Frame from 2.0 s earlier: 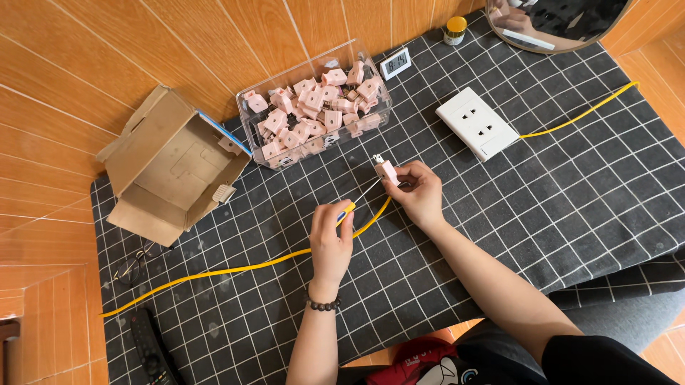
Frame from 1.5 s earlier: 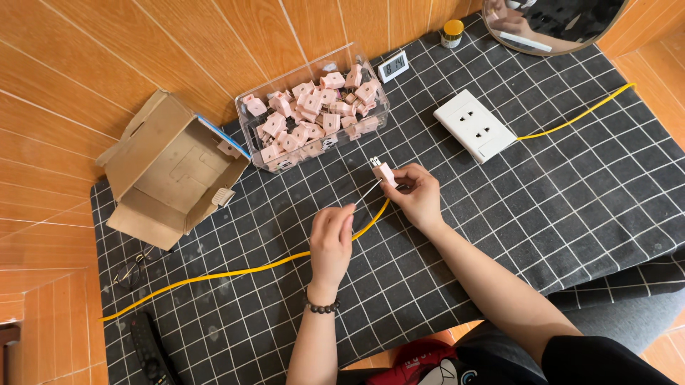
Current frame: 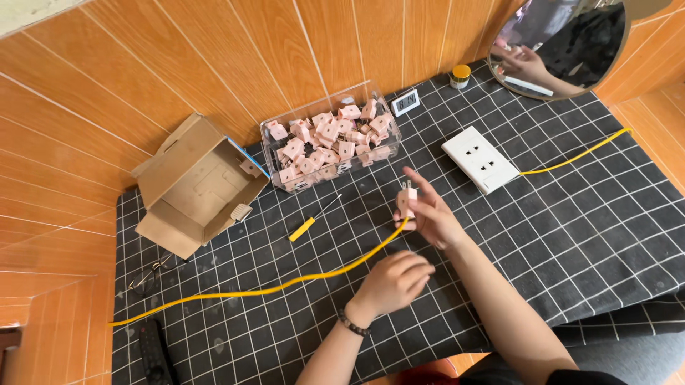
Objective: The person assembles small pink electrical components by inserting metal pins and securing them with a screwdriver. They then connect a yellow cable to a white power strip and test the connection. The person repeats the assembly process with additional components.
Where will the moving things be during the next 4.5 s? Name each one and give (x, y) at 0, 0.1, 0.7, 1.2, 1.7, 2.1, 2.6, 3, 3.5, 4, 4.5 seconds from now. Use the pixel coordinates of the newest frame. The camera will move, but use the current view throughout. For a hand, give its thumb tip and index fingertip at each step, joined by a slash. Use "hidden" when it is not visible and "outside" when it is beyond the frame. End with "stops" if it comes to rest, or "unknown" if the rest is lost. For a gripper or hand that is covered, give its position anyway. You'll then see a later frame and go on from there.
pink plug with yellow cable: (407, 202) (405, 205) (378, 232) (367, 227) (356, 227) (360, 229) stops
white power strip: (481, 159) (481, 159) (481, 159) (387, 219) (377, 232) (378, 230) stops
left hand: (431, 276)/(435, 269) (412, 255)/(413, 234) (387, 241)/(379, 228) (372, 236)/(365, 222) (365, 231)/(360, 221) (370, 237)/(362, 226) (379, 253)/(360, 215) (376, 256)/(363, 213) (380, 251)/(351, 205) stops
right hand: (407, 200)/(405, 169) (410, 204)/(403, 172) (466, 165)/(515, 136) (395, 247)/(391, 199) (384, 259)/(375, 211) (381, 260)/(377, 209) (378, 258)/(376, 202) (379, 256)/(376, 203) (384, 254)/(381, 193) (385, 253)/(385, 189) (386, 252)/(385, 188)

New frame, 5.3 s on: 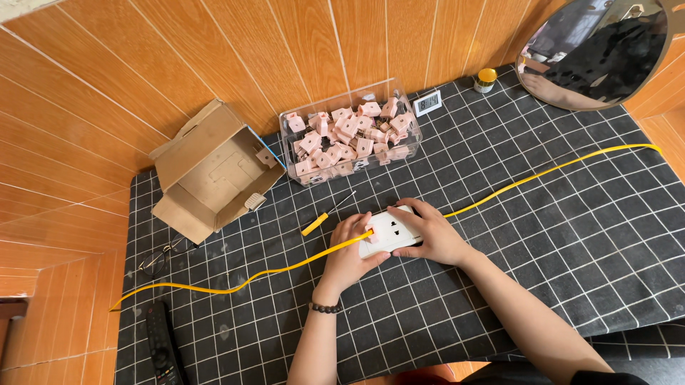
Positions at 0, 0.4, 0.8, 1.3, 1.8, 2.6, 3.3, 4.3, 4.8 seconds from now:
right hand: (390, 256)/(388, 208) (394, 257)/(397, 194) (392, 256)/(392, 203) (391, 256)/(389, 206) (392, 256)/(392, 203) (394, 257)/(392, 200) (391, 257)/(388, 207) (393, 257)/(394, 197) (393, 256)/(395, 195)

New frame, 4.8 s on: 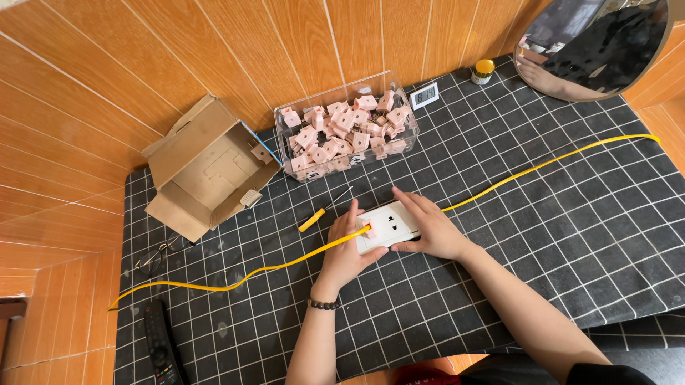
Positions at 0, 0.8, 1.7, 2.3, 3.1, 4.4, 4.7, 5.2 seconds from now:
pink plug with yellow cable: (369, 229) (369, 229) (370, 229) (371, 220) (391, 222) stops
left hand: (386, 248)/(357, 201) (387, 250)/(367, 207) (387, 249)/(368, 208) (377, 224)/(374, 207) (385, 249)/(363, 209) (385, 248)/(359, 207) (387, 250)/(369, 213) (388, 250)/(369, 213)
right hand: (391, 252)/(392, 190) (390, 252)/(386, 201) (392, 252)/(390, 196) (391, 252)/(388, 204) (392, 256)/(392, 198) (392, 254)/(390, 197) (391, 253)/(387, 204) (391, 253)/(387, 204)

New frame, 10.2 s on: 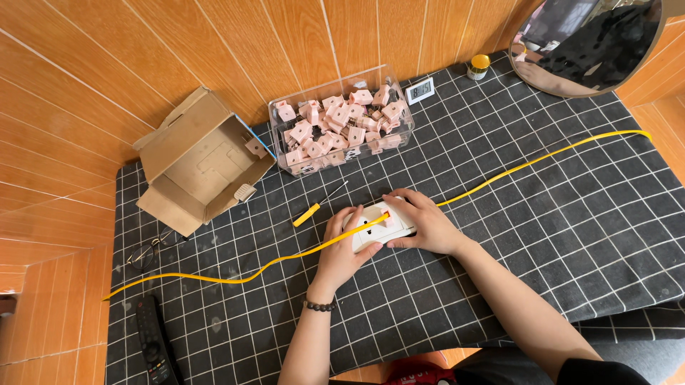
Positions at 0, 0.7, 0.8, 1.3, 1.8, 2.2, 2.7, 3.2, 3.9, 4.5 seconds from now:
pink plug with yellow cable: (385, 217) (385, 217) (385, 217) (385, 217) (386, 217) (387, 222) (355, 197) (371, 199) (388, 182) (392, 181)
yellow-handled screwdriver: (316, 207) (316, 207) (316, 207) (316, 207) (316, 207) (316, 207) (316, 207) (316, 207) (316, 207) (338, 205)
white power strip: (380, 224) (380, 224) (379, 224) (381, 224) (381, 223) (386, 216) (489, 152) (483, 149) stops
left hand: (381, 245)/(360, 204) (381, 244)/(359, 205) (382, 244)/(362, 205) (381, 244)/(356, 201) (392, 250)/(388, 228) (402, 264)/(405, 232) (380, 243)/(357, 207) (395, 251)/(379, 207) (340, 216)/(345, 210) (346, 212)/(338, 198)
right hand: (386, 247)/(384, 197) (387, 248)/(385, 194) (387, 247)/(384, 195) (388, 248)/(386, 192) (388, 249)/(388, 189) (390, 247)/(401, 187) (473, 164)/(526, 149) (376, 193)/(372, 195) (396, 173)/(380, 167) (401, 168)/(381, 166)

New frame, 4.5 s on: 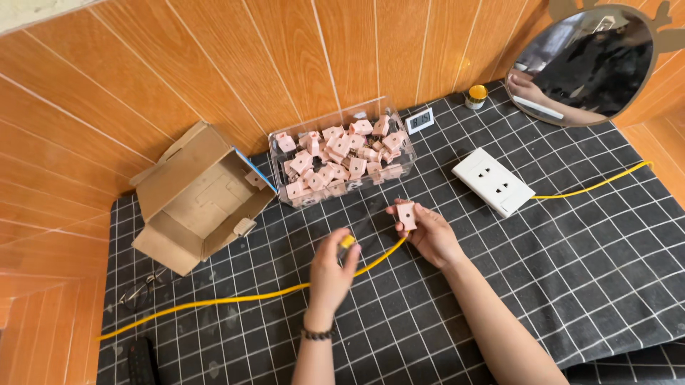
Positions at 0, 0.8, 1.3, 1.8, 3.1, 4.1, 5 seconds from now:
yellow-handled screwdriver: (350, 240) (369, 240) (371, 238) (368, 240) (362, 240) stops
left hand: (358, 247)/(350, 232) (367, 249)/(368, 240) (364, 250)/(374, 238) (362, 247)/(364, 230) (358, 244)/(358, 231) (352, 240)/(360, 243) (352, 240)/(361, 244)
right hand: (417, 204)/(395, 200) (420, 209)/(399, 203) (415, 213)/(407, 200) (412, 217)/(409, 199) (408, 217)/(402, 201) stops

